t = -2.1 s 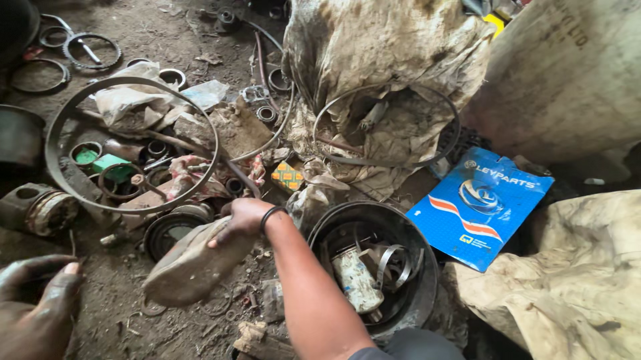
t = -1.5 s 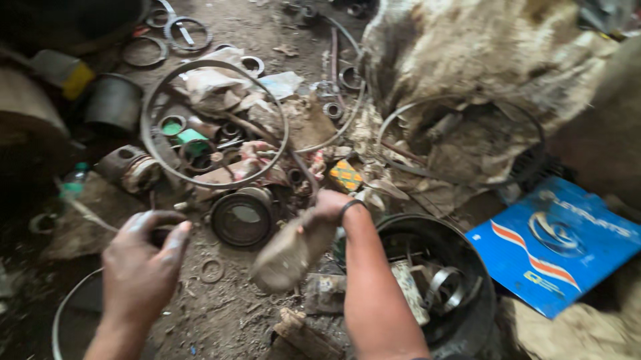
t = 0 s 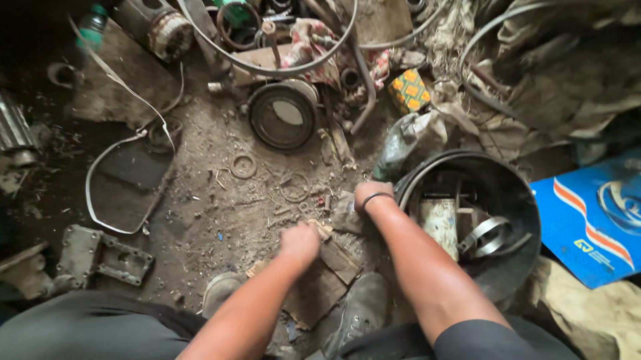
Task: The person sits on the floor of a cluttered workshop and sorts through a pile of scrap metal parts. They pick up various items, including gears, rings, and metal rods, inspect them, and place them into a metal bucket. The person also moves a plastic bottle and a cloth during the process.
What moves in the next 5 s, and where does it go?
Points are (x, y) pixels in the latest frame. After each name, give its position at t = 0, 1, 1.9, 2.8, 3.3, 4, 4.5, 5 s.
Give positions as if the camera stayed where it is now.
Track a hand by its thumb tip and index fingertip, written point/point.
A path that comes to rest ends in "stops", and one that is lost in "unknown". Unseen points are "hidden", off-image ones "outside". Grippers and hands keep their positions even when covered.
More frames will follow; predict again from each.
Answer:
torn brown cardboard piece: (316, 280) (303, 173) (209, 216) (115, 296) hidden hidden hidden hidden
small dark metal fitting: hidden (301, 266) (301, 266) (301, 266) (301, 266) (278, 226) (220, 243) hidden
left hand: (311, 236)/(308, 231) (295, 162)/(306, 139) (200, 215)/(201, 203) (117, 297)/(123, 298) outside (275, 250)/(273, 248) (186, 252)/(195, 255) (88, 301)/(45, 329)
right hand: (363, 208)/(365, 199) (321, 148)/(311, 137) (250, 142)/(248, 141) (226, 188)/(224, 190) (306, 239)/(308, 237) (365, 166)/(358, 148) (179, 231)/(182, 214) (226, 237)/(223, 222)

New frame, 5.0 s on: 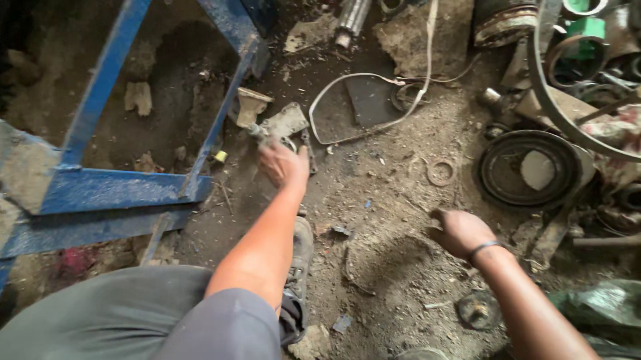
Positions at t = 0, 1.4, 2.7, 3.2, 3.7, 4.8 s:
small round grooved disc: (479, 310) (479, 310) (546, 344) outside hidden hidden
wide black seal ring: (529, 170) (529, 170) (529, 170) (529, 170) (529, 170) outside
rusty plate with long bolt: (556, 108) (556, 108) (556, 108) (556, 108) hidden (634, 145)
left hand: (306, 150)/(275, 136) (446, 248)/(448, 239) (548, 338)/(559, 343) outside outside outside
right hand: (426, 231)/(430, 216) (473, 256)/(467, 249) outside outside outside outside

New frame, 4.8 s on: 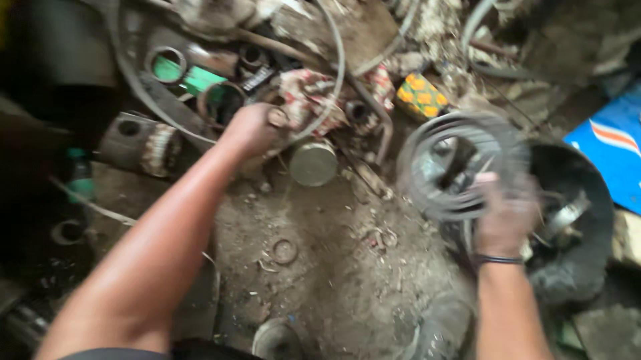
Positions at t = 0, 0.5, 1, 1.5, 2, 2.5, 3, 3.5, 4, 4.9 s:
large grey rubber belt loop: (228, 60) (228, 34) (247, 64) (284, 80) (243, 69) (294, 120) (487, 236) (374, 245) (287, 163) hidden
wide black seal ring: (463, 165) (544, 219) stops
rusty plate with long bolt: (272, 125) (272, 99) (306, 194) (410, 200) (528, 210) (524, 230) stops
left hand: (295, 133)/(285, 128) (278, 69)/(274, 87) (284, 116)/(294, 142) (363, 219)/(362, 203) (328, 169)/(327, 165) (337, 272)/(341, 248) (304, 219)/(287, 121) (398, 316)/(395, 268) (285, 128)/(295, 132) (284, 196)/(267, 176)
right hand: (484, 181)/(489, 172) (339, 221)/(340, 208) (321, 187)/(306, 181) (405, 211)/(411, 214) (540, 206)/(541, 198) (381, 184)/(387, 162) outside (458, 205)/(451, 165) (288, 216)/(299, 182) (547, 161)/(587, 153)

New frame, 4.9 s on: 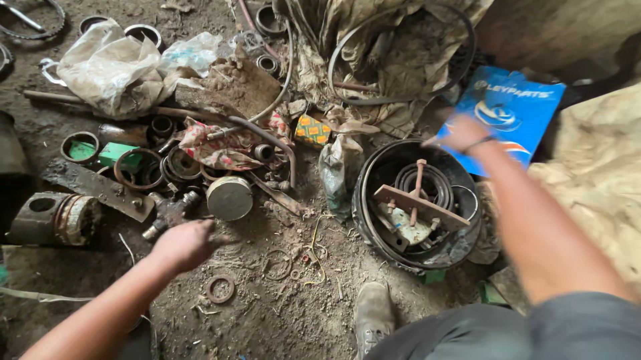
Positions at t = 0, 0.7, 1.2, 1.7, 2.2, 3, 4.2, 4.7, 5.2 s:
dirty greenish plastic bag: (340, 172) (302, 173) (288, 171) (454, 166) (410, 178) (410, 167) stops
cylindrical metal canister: (229, 198) (229, 198) (229, 198) (229, 198) (229, 198) (242, 202) (421, 256) stops
red and white patterned cloth: (222, 145) (222, 145) (222, 145) (222, 145) (222, 145) (222, 145) (222, 145) (188, 191) (268, 247)
left hand: (227, 241)/(211, 231) (279, 218)/(245, 190) (291, 206)/(291, 191) (384, 215)/(374, 196) (304, 243)/(296, 236) (248, 218)/(230, 184) (245, 216)/(231, 194) (253, 266)/(221, 252) (303, 282)/(297, 279)
right hand: (425, 151)/(449, 138) (303, 162)/(312, 158) (289, 176)/(281, 156) (477, 167)/(466, 158) (387, 209)/(389, 206) (304, 200)/(302, 183) (296, 198)/(277, 179) (212, 210)/(213, 208) (248, 205)/(259, 197)

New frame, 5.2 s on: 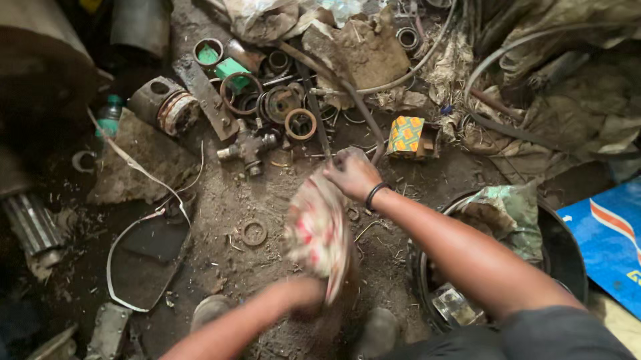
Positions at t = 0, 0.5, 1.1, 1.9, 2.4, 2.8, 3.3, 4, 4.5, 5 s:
black metal bucket: (501, 270) (501, 270) (501, 270) (501, 270) (501, 270) (501, 270) (501, 270) (501, 270) (501, 270) (469, 297)
red and white patterned cloth: (319, 232) (304, 326) stops
long flat metal bar: (316, 115) (323, 128) (490, 244) (586, 268) stops
cross-shaped universal joint: (247, 148) (247, 148) (259, 157) (433, 239) (565, 354) outside stops
small oval metal flange: hidden (365, 170) (365, 170) (365, 170) (365, 170) (365, 170) (350, 168) (494, 279) hidden hidden
left hand: (326, 265)/(322, 257) (292, 239)/(283, 237) (268, 181)/(231, 152) (410, 249)/(394, 229) (468, 306)/(466, 282) (328, 273)/(334, 253) (308, 350)/(306, 341) (307, 266)/(307, 255) (305, 236)/(298, 222) (393, 259)/(365, 239)
right hand: (320, 171)/(334, 168) (343, 189)/(351, 182) (563, 339)/(549, 301) (493, 280)/(487, 239) outside/(590, 327) (535, 346)/(592, 335) (348, 187)/(345, 158) (482, 296)/(506, 270) (532, 343)/(563, 337) (496, 345)/(486, 342)

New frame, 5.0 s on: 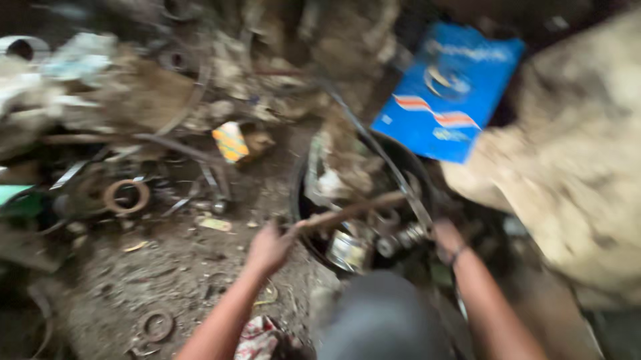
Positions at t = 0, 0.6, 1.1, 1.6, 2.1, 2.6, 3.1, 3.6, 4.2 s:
black metal bucket: (361, 205) (365, 206) (361, 205) (371, 210) (329, 211) (167, 92) (157, 83) (166, 100) (166, 100)
long flat metal bar: (379, 155) (379, 155) (363, 139) (399, 197) (87, 3) stops
small yellow and green carton: (238, 141) (238, 141) (238, 141) (238, 141) (238, 141) (238, 141) (238, 141) (238, 141) (281, 122)
left hand: (301, 224)/(278, 228) (305, 191)/(291, 187) (301, 197)/(289, 190) (300, 201)/(286, 188) (250, 221)/(244, 213) (38, 115)/(3, 95) (176, 252)/(171, 246) (268, 317)/(262, 310) outside
right hand: (425, 222)/(419, 226) (438, 222)/(438, 225) (399, 187)/(405, 182) (434, 226)/(425, 232) (390, 206)/(386, 212) (252, 95)/(252, 98) (221, 85)/(215, 89) (259, 122)/(257, 122) (311, 131)/(319, 122)

